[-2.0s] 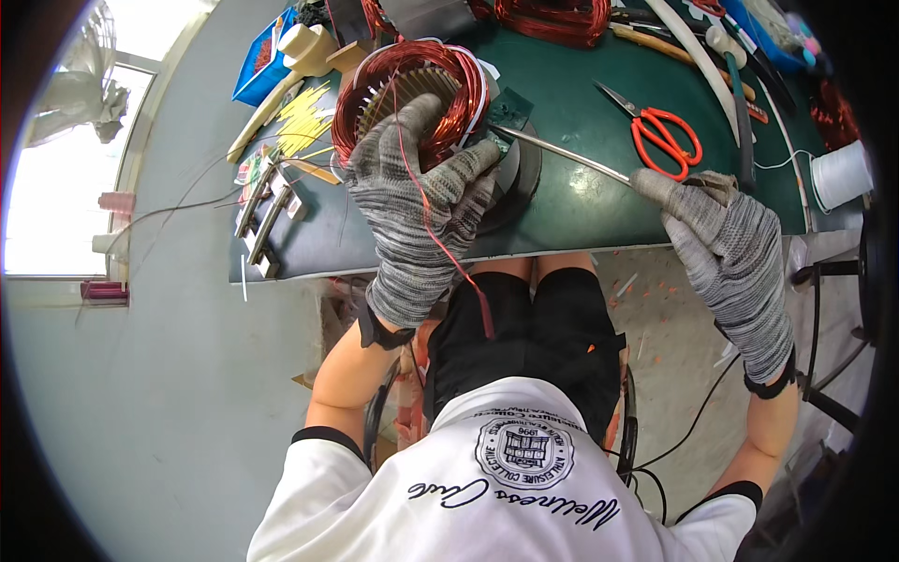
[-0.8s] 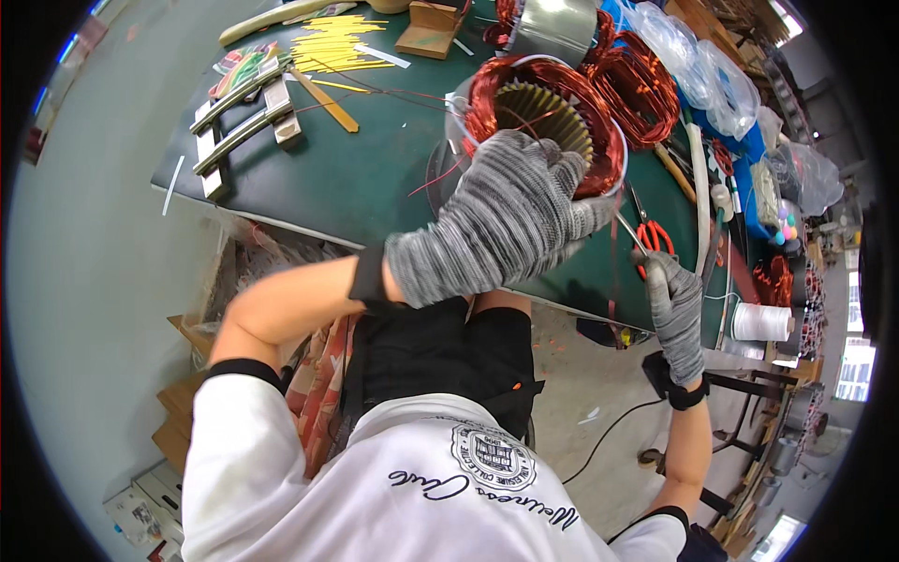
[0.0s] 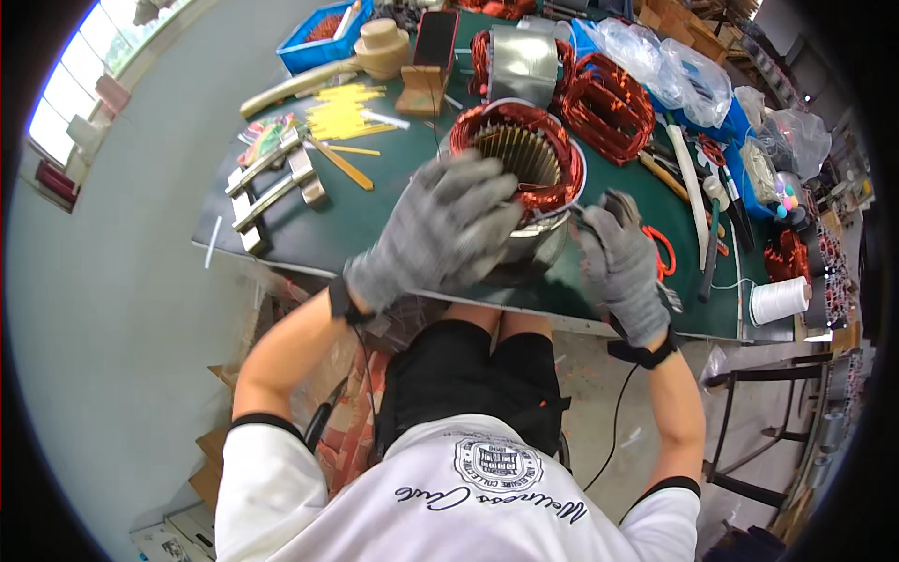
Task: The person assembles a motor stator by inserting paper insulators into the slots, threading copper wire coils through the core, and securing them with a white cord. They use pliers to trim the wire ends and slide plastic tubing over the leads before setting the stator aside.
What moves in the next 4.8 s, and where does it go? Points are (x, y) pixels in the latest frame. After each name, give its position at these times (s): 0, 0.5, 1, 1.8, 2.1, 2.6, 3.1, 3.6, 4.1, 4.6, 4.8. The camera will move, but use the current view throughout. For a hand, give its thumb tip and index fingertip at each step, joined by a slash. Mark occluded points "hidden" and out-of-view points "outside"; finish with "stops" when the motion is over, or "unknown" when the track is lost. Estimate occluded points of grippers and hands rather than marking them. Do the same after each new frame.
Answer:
stator with copper windings: (513, 176) (519, 198) (502, 194) (528, 172) (521, 172) (473, 195) (491, 190) (492, 190) (492, 187) (496, 185) (500, 182)
thin metal rod with loop end: (577, 211) (653, 192) stops
long white plastic stick: (691, 190) (691, 190) (691, 190) (683, 192) (716, 188) (716, 212) stops
left hand: (488, 235)/(496, 213) (541, 90)/(565, 77) (214, 77)/(199, 25) (521, 203)/(511, 193) (505, 210)/(487, 192) (433, 229)/(427, 223) (469, 206)/(466, 202) (471, 211)/(467, 206) (474, 213)/(468, 206) (480, 215)/(472, 208) (485, 215)/(477, 207)
right hand: (592, 244)/(597, 219) (560, 190)/(586, 110) unknown

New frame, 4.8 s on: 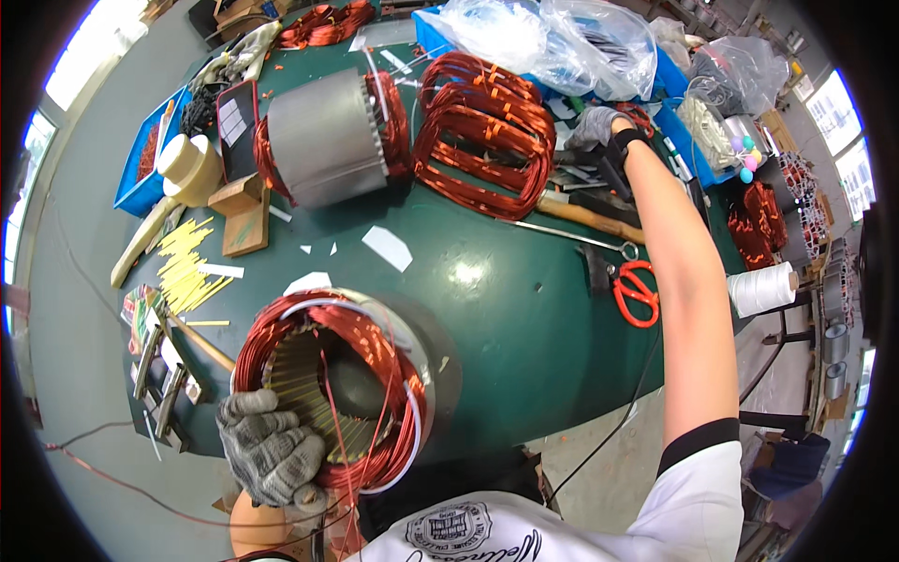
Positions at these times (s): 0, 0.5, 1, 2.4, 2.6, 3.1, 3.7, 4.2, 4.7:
white paper insulator: hidden hidden hidden (480, 426) (503, 410) (496, 435) (530, 373) (540, 449) (483, 487)
white paper insulator: hidden hidden hidden hidden hidden hidden (484, 322) (468, 468) (423, 496)
white paper insulator: hidden (573, 213) (512, 454) (512, 454) (512, 454) (512, 454) hidden hidden hidden
left hand: (325, 468)/(317, 447) (324, 446)/(320, 442) (330, 440)/(326, 425) outside unknown
right hand: (569, 149)/(580, 140) (565, 175)/(569, 163) (544, 321)/(539, 295) (502, 436)/(505, 420) (541, 414)/(534, 400) (505, 441)/(505, 419) (553, 422)/(551, 412) (553, 451)/(545, 443) (495, 490)/(487, 476)

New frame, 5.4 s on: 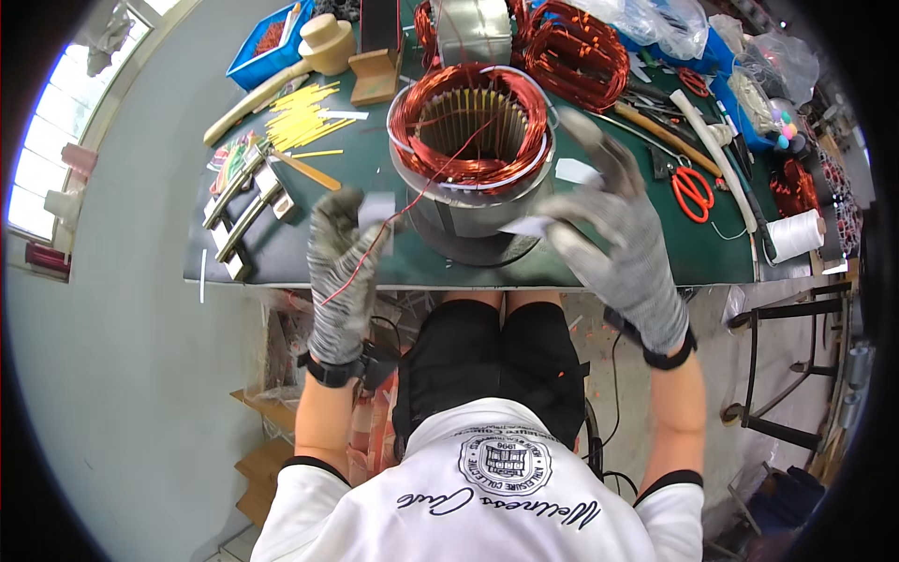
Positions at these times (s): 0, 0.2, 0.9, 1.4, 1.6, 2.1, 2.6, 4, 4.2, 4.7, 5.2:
white paper insulator: (525, 226) (496, 60) (563, 89) (573, 84) (573, 120) (557, 122) (557, 85) hidden hidden hidden hidden
white paper insulator: (375, 211) (358, 172) (480, 71) (430, 64) (414, 63) hidden hidden hidden hidden hidden hidden
left hand: (381, 225)/(366, 195) (373, 183)/(366, 150) (486, 84)/(485, 49) (208, 49)/(220, 24) (406, 80)/(405, 57) (434, 63)/(448, 47) (464, 69)/(487, 62) (464, 62)/(487, 62) (466, 64)/(489, 63) (461, 66)/(486, 67) (462, 76)/(482, 69)
right hand: (560, 226)/(555, 211) (560, 91)/(543, 83) (582, 85)/(572, 91) (588, 80)/(579, 91) (586, 119)/(578, 126) (572, 116)/(561, 116) (549, 73)/(546, 72) (500, 70)/(496, 65) (502, 67)/(503, 67) (513, 76)/(511, 75) (512, 77)/(508, 71)

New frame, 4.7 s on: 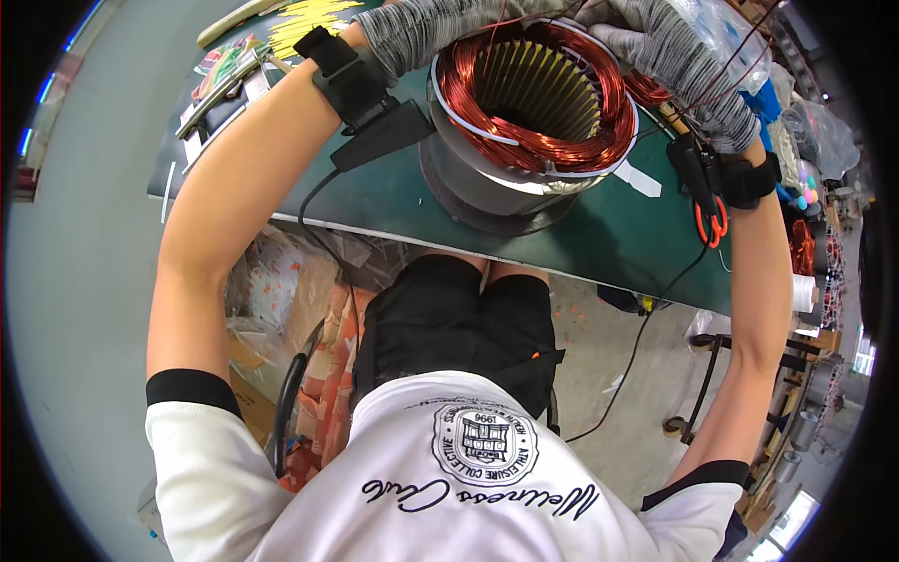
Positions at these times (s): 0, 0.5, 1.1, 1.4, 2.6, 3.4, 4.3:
white paper insulator: hidden hidden hidden outside (467, 164) hidden (440, 129)
left hand: (538, 8)/(565, 19) (535, 18)/(557, 20) (541, 26)/(574, 30) outside (454, 197)/(446, 173) (436, 79)/(415, 75) (424, 154)/(417, 140)
right hand: (599, 39)/(594, 37) (597, 40)/(591, 32) (595, 39)/(589, 35) (589, 52)/(580, 35) (559, 41)/(534, 11) (576, 45)/(556, 16) (573, 41)/(552, 14)

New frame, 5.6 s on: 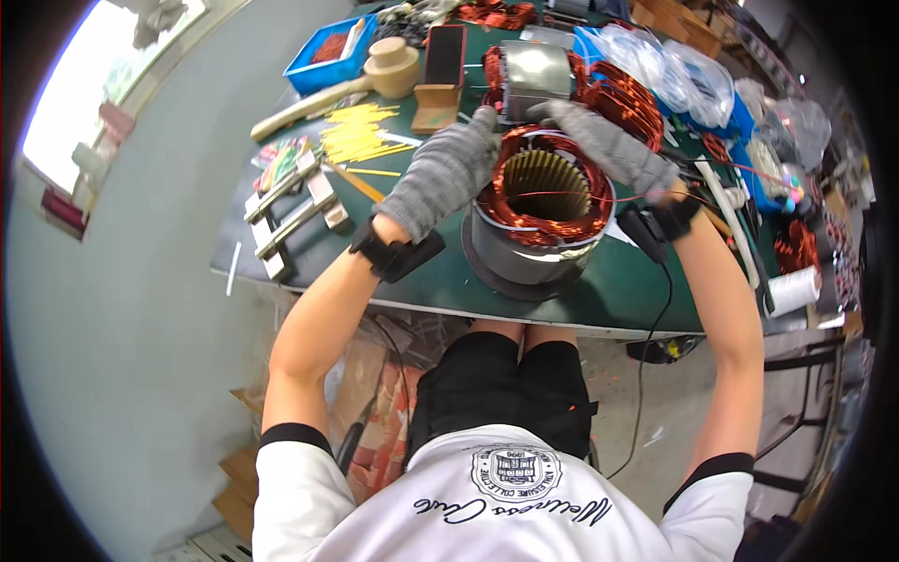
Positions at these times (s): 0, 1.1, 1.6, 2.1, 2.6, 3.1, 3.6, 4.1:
left hand: (491, 144)/(488, 134) (480, 141)/(479, 130) (493, 138)/(496, 113) (473, 143)/(474, 137) (477, 137)/(474, 131) (470, 142)/(464, 128) (465, 167)/(462, 142) (580, 335)/(594, 317)
right hand: (563, 127)/(537, 116) (522, 117)/(516, 135) (523, 123)/(522, 124) (511, 128)/(505, 126) (509, 138)/(496, 132) (507, 138)/(491, 131) (591, 147)/(571, 130) (622, 282)/(620, 256)

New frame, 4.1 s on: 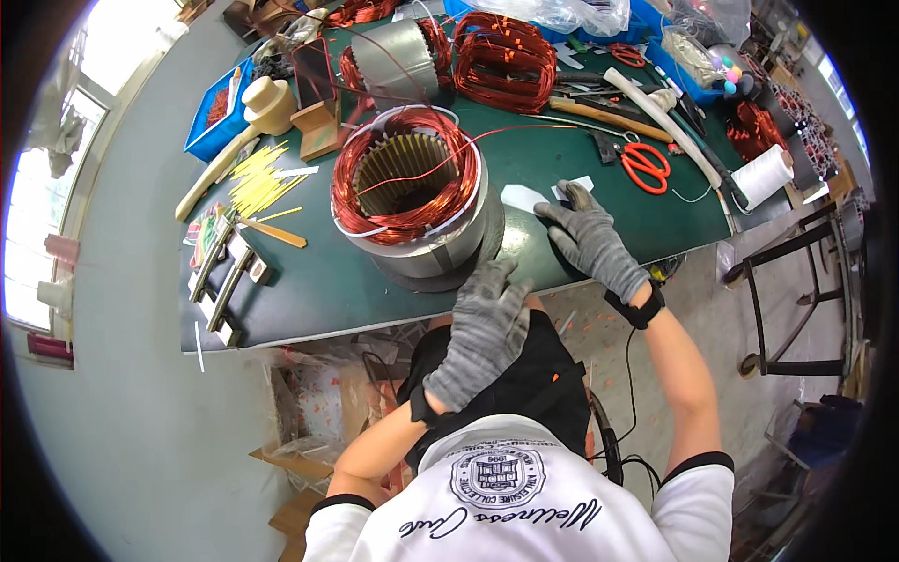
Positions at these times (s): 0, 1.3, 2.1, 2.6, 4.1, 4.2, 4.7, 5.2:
white paper insulator: (575, 187) (587, 248) (535, 257) (498, 260) (479, 105) (473, 104) (428, 99) (426, 99)
white paper insulator: (520, 197) (544, 214) (279, 236) (368, 177) hidden hidden hidden hidden
left hand: (518, 308)/(526, 285) (541, 233)/(534, 219) (302, 252)/(279, 230) (378, 183)/(375, 154) (389, 90)/(405, 65) (376, 86)/(389, 63) (394, 104)/(419, 95) (398, 102)/(408, 87)
right hand: (559, 232)/(547, 205) (596, 249)/(590, 246) (548, 252)/(545, 252) (513, 255)/(510, 245) (463, 92)/(461, 91) (449, 95)/(446, 95) (442, 93)/(439, 91) (438, 96)/(438, 94)

